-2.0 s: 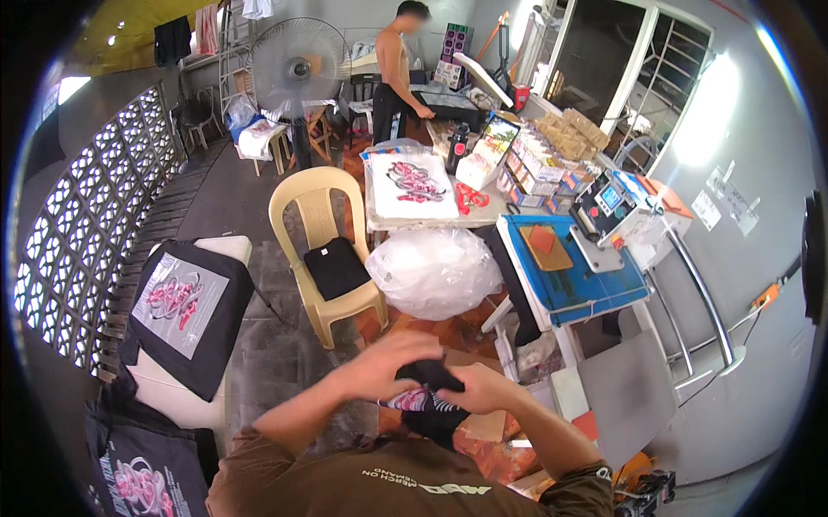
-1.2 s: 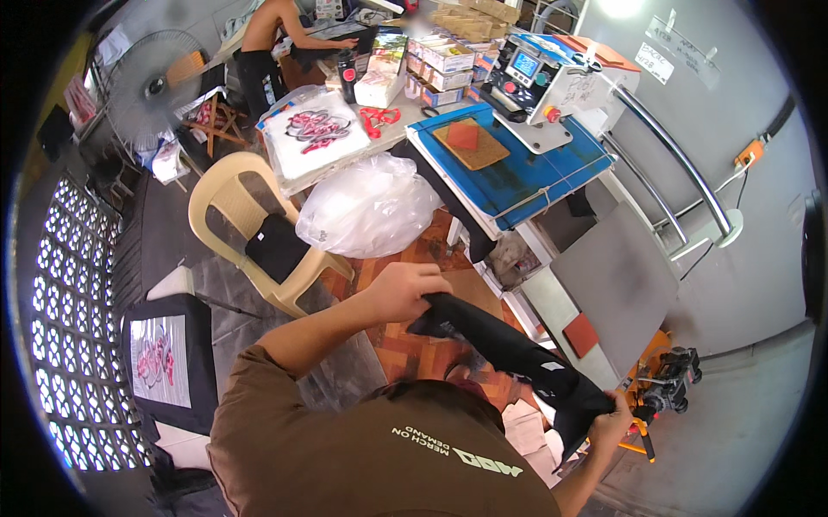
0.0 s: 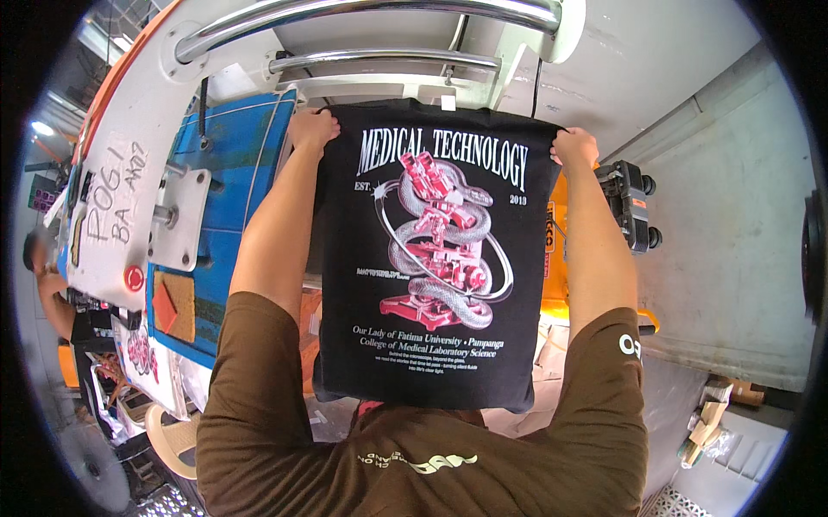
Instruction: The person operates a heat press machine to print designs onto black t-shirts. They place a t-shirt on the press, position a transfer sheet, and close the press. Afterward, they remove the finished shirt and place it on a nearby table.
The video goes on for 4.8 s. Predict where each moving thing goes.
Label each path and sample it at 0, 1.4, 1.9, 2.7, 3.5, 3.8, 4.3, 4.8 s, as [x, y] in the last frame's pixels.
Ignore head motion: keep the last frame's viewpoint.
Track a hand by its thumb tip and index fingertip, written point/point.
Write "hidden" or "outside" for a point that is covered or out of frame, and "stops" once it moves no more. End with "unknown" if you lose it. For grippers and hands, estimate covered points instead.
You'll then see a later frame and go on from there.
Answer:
black t-shirt with pink graphic: [433, 246] [431, 266] [424, 277] [418, 296] stops
blue and white heat press head: [175, 213] [175, 213] [175, 213] [175, 213] [176, 229] [189, 198] [211, 180] [307, 181]
left hand: [328, 110]/[328, 111] [304, 343]/[315, 339] [321, 384]/[322, 391] [307, 419]/[311, 424] [146, 304]/[137, 297] [168, 310]/[141, 283] [198, 312]/[162, 288] [481, 516]/[494, 506]
right hand: [561, 131]/[561, 131] [543, 365]/[533, 369] [459, 218]/[476, 196] [430, 238]/[449, 201] [408, 386]/[430, 358] [451, 372]/[449, 347] [443, 360]/[444, 334] [334, 336]/[356, 258]

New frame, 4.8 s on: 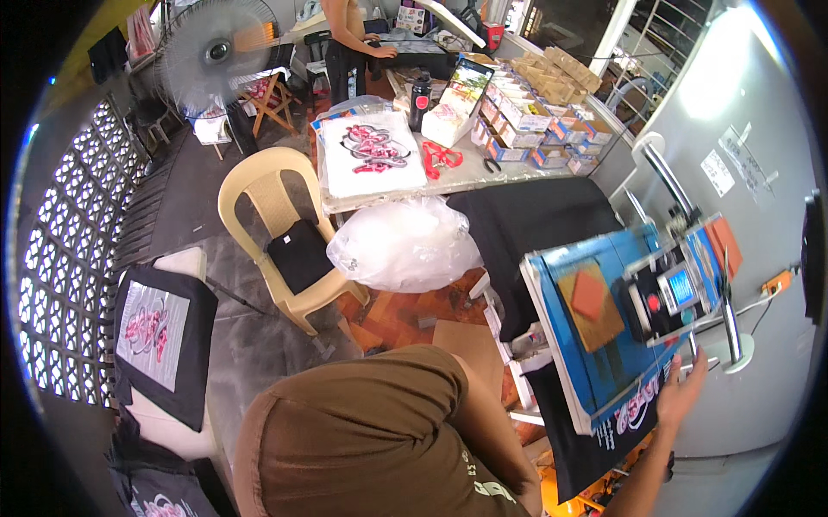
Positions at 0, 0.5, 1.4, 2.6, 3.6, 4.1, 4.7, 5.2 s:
plain black t-shirt: [530, 233] [530, 233] [545, 247] [587, 178] [508, 224] [509, 149] [545, 176] [559, 158]
blue and white heat press head: [637, 304] [658, 344] [655, 379] [661, 375] stops
left hand: outside [442, 474]/[452, 490] [454, 190]/[447, 195] [615, 250]/[636, 251] [478, 186]/[485, 178] [478, 158]/[484, 152] [467, 177]/[475, 176] [473, 151]/[481, 152]
right hand: [680, 361]/[699, 353] [678, 357]/[701, 384] [685, 416]/[696, 446] [649, 240]/[645, 236] [542, 405]/[555, 395] [549, 353]/[554, 346] [525, 343]/[531, 345] [550, 331]/[553, 333]

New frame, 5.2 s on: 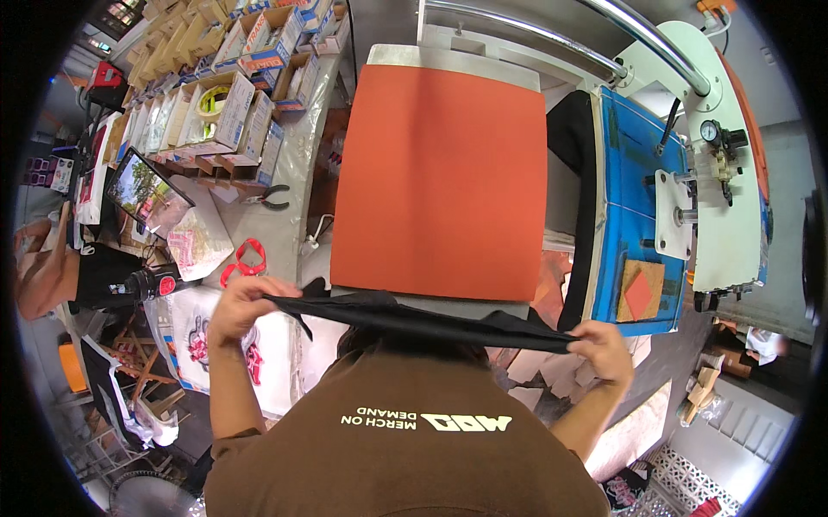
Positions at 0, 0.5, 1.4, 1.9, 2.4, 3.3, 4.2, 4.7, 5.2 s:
plain black t-shirt: [420, 323] [435, 189] [444, 176] [442, 177] [439, 182] [430, 197] [438, 208] [443, 180] [443, 178]
left hand: [275, 308]/[278, 296] [319, 60]/[316, 57] [445, 86]/[444, 70] [366, 63]/[352, 61] [436, 105]/[430, 78] [303, 269]/[307, 267] [305, 268]/[315, 263] [320, 163]/[335, 169] [355, 85]/[364, 101]
right hand: [573, 345]/[575, 337] [596, 110]/[597, 106] [458, 91]/[469, 73] [542, 92]/[548, 94] [472, 116]/[492, 93] [553, 293]/[546, 285] [545, 294]/[535, 290] [560, 188]/[551, 196] [546, 120]/[535, 134]

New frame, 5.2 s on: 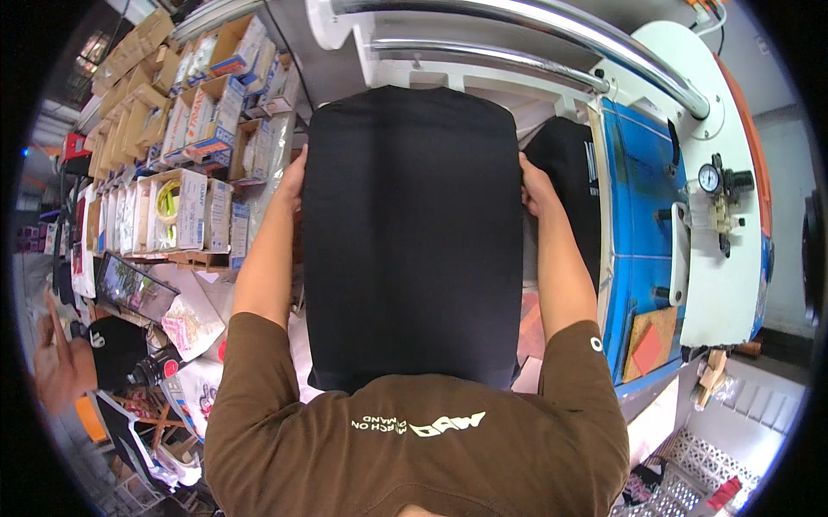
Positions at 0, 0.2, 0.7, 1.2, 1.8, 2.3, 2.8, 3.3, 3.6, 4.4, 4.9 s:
plain black t-shirt: [414, 233] [408, 232] [411, 238] [416, 233] [413, 234] [413, 234] [413, 234] [411, 241] [407, 249] [410, 268] [397, 267]
left hand: [307, 148]/[320, 159] [300, 147]/[312, 152] [286, 143]/[287, 149] [291, 144]/[292, 151] [303, 140]/[298, 138] [392, 132]/[386, 117] [304, 126]/[302, 133] [397, 143]/[393, 119] [342, 258]/[318, 228] [294, 350]/[301, 345] [282, 365]/[271, 362]
right hand: [517, 154]/[507, 169] [516, 150]/[507, 153] [533, 151]/[538, 151] [532, 151]/[539, 151] [517, 148]/[527, 144] [438, 132]/[445, 120] [513, 125]/[518, 129] [410, 143]/[419, 117] [466, 253]/[485, 215] [533, 328]/[524, 323] [493, 316]/[494, 303]

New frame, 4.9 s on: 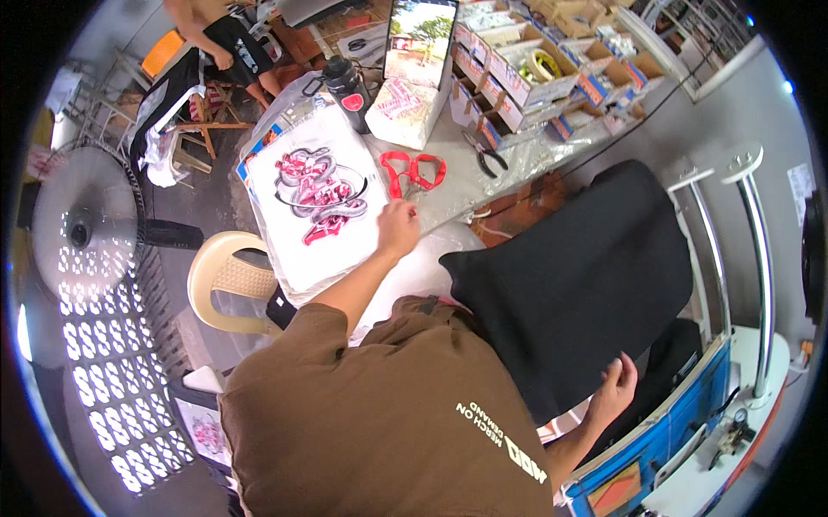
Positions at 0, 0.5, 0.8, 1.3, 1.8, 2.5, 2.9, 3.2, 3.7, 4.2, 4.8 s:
printed transfer sheet: [318, 194] [318, 190] [323, 189] [275, 117] [630, 305] [603, 311] [601, 310] [609, 302] [619, 301] stops
left hand: [418, 220]/[412, 207] [399, 222]/[371, 203] [384, 214]/[372, 203] [273, 142]/[279, 144] [547, 341]/[572, 328] [633, 198]/[642, 196] [623, 161]/[625, 159] [570, 189]/[577, 180] [530, 279]/[559, 262] [530, 276]/[557, 259] [540, 274]/[561, 256]

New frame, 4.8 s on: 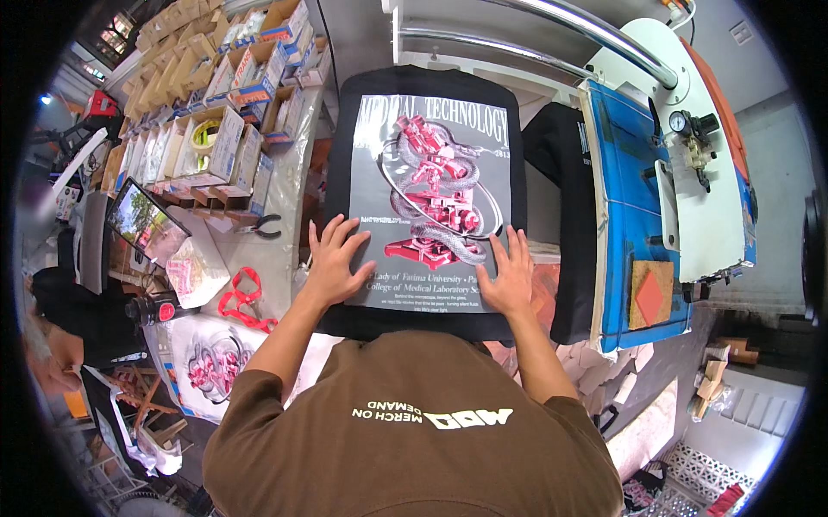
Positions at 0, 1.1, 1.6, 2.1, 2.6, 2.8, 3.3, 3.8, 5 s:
left hand: [369, 260]/[365, 230] [435, 119]/[430, 97] [351, 225]/[350, 203] [357, 229]/[355, 206] stops
right hand: [482, 267]/[495, 236] [479, 269]/[492, 236] [487, 237]/[500, 212] [487, 236]/[499, 212] [486, 237]/[498, 211] [483, 236]/[496, 210] [485, 237]/[497, 211] [486, 237]/[497, 211] [523, 144]/[511, 150]

